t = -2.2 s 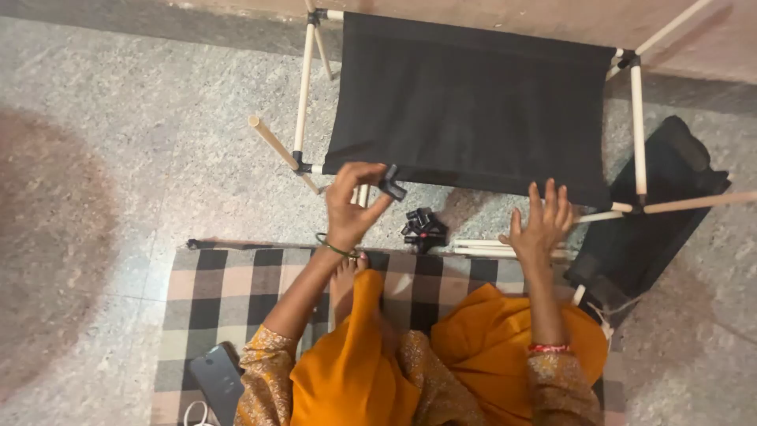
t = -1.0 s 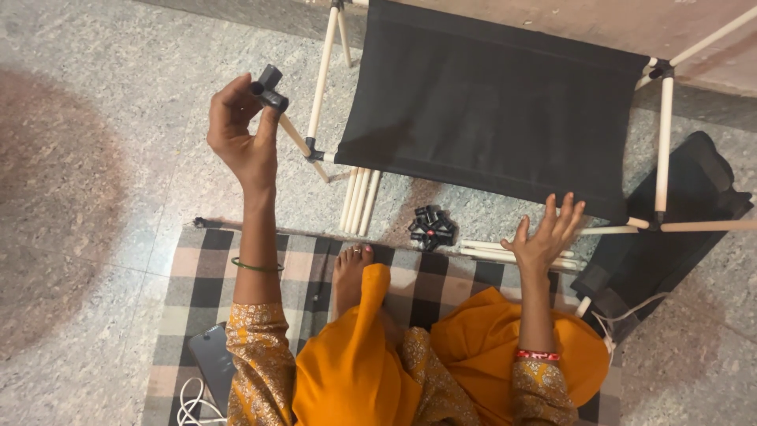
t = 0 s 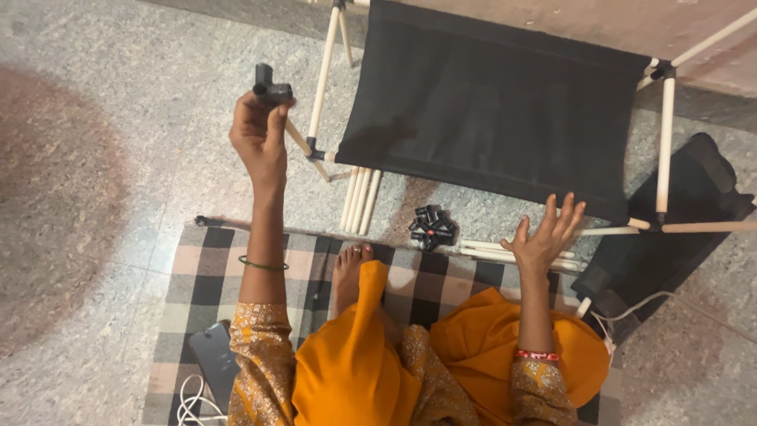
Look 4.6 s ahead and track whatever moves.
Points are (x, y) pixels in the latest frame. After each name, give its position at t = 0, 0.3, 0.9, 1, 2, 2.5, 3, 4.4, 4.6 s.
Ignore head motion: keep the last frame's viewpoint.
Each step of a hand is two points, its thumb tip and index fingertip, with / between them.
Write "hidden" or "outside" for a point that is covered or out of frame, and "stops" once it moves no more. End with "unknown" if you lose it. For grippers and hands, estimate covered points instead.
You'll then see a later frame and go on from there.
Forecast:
left hand: (286, 104)/(274, 93) (237, 100)/(287, 88) (240, 94)/(276, 85) (248, 107)/(269, 81) (259, 113)/(283, 88) (271, 112)/(276, 89) (264, 112)/(286, 102) (245, 92)/(280, 104) (240, 90)/(274, 96)

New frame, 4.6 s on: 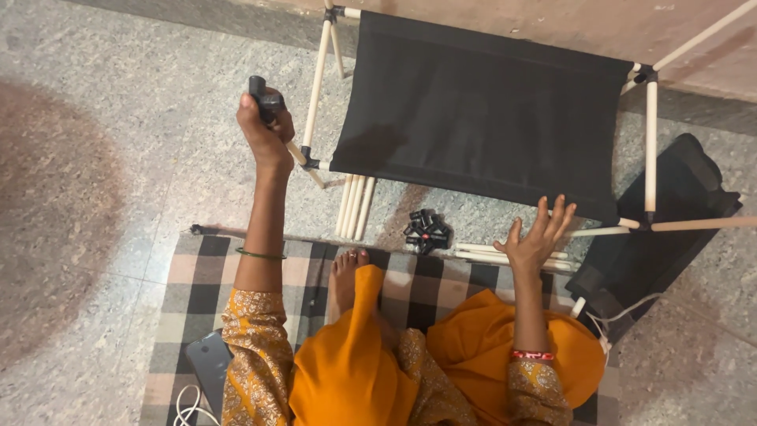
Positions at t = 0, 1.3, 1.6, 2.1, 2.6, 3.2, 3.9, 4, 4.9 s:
black plastic corner connector: (263, 98) (276, 79) stops
black plastic corner connector: hidden (419, 152) (401, 8) outside outside outside outside outside outside
left hand: (242, 96)/(275, 102) (289, 43)/(297, 31) outside outside outside outside outside stops
right hand: (521, 221)/(543, 199) (415, 150)/(409, 132) (398, 11)/outside outside outside outside outside outside outside

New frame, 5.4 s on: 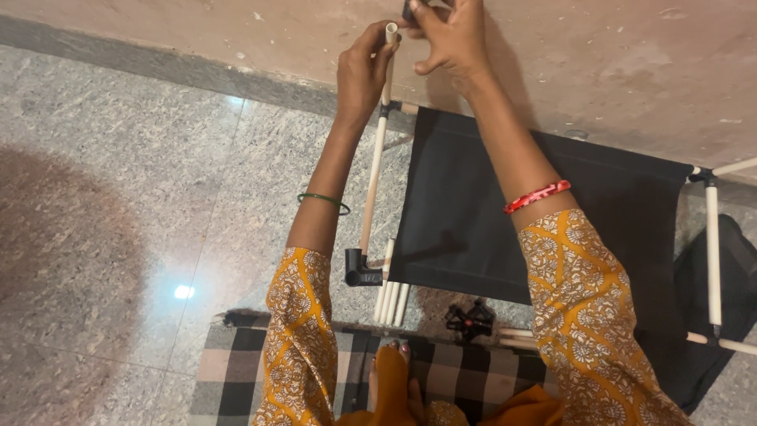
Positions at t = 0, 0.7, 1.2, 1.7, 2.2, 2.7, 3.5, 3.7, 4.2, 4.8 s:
black plastic corner connector: (412, 9) (399, 17) (396, 19) (395, 20) (395, 21) (393, 22) (393, 22) (395, 19) (392, 20) hidden
left hand: (395, 41)/(391, 22) (395, 42)/(392, 20) (393, 39)/(381, 5) (387, 38)/(388, 9) (397, 42)/(385, 7) (396, 42)/(380, 7) (396, 40)/(387, 16) (385, 29)/(389, 6) (381, 11)/(386, 1) (326, 92)/(326, 80)
right hand: (413, 4)/(414, 3) (399, 25)/(407, 13) (397, 27)/(401, 4) (399, 27)/(401, 3) (405, 21)/(417, 7) (399, 25)/(407, 7) (400, 35)/(403, 11) (408, 33)/(397, 5) (398, 28)/(403, 6) (447, 143)/(445, 98)

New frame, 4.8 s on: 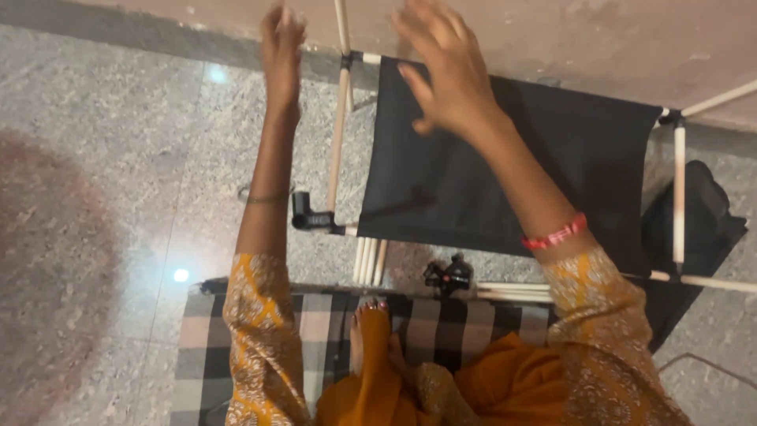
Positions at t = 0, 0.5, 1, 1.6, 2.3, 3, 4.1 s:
black plastic corner connector: hidden hidden (470, 285) (458, 269) (548, 288) outside hidden
left hand: (289, 36)/(289, 25) (326, 245)/(320, 238) (371, 280)/(369, 272) (373, 283)/(373, 275) (467, 245)/(487, 214) (463, 243)/(482, 212) (467, 238)/(484, 211)
right hand: (407, 76)/(401, 26) (486, 298)/(483, 290) (463, 287)/(467, 274) (456, 274)/(464, 267) (550, 295)/(563, 294) outside outside

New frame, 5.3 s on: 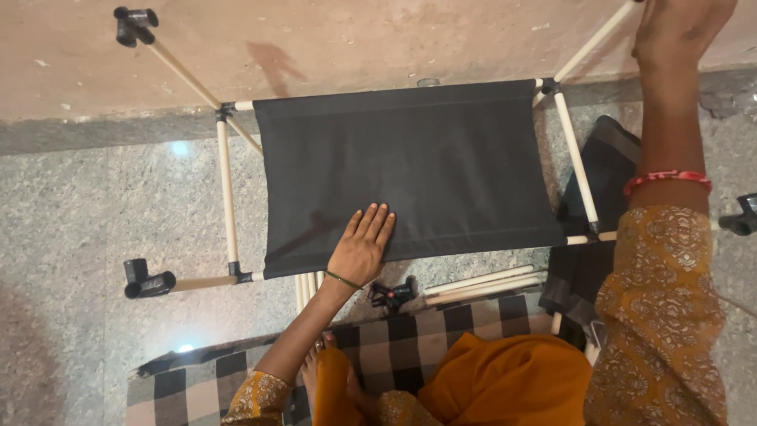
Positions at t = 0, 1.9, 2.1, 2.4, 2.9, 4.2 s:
right hand: (665, 0)/(661, 12) outside (651, 2)/outside outside outside unknown

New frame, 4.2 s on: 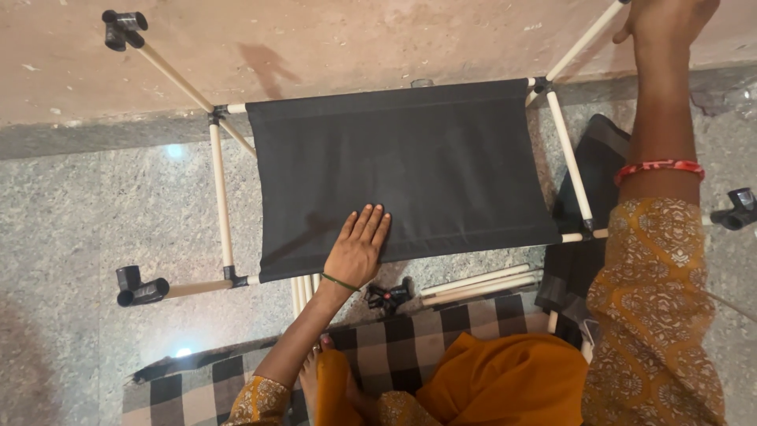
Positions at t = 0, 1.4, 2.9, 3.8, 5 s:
black plastic corner connector: (140, 288) (140, 288) (140, 288) (140, 288) (121, 292)
left hand: (376, 244)/(384, 213) (378, 252)/(385, 217) (343, 375)/(329, 345) (341, 362)/(333, 342) (159, 309)/(84, 292)

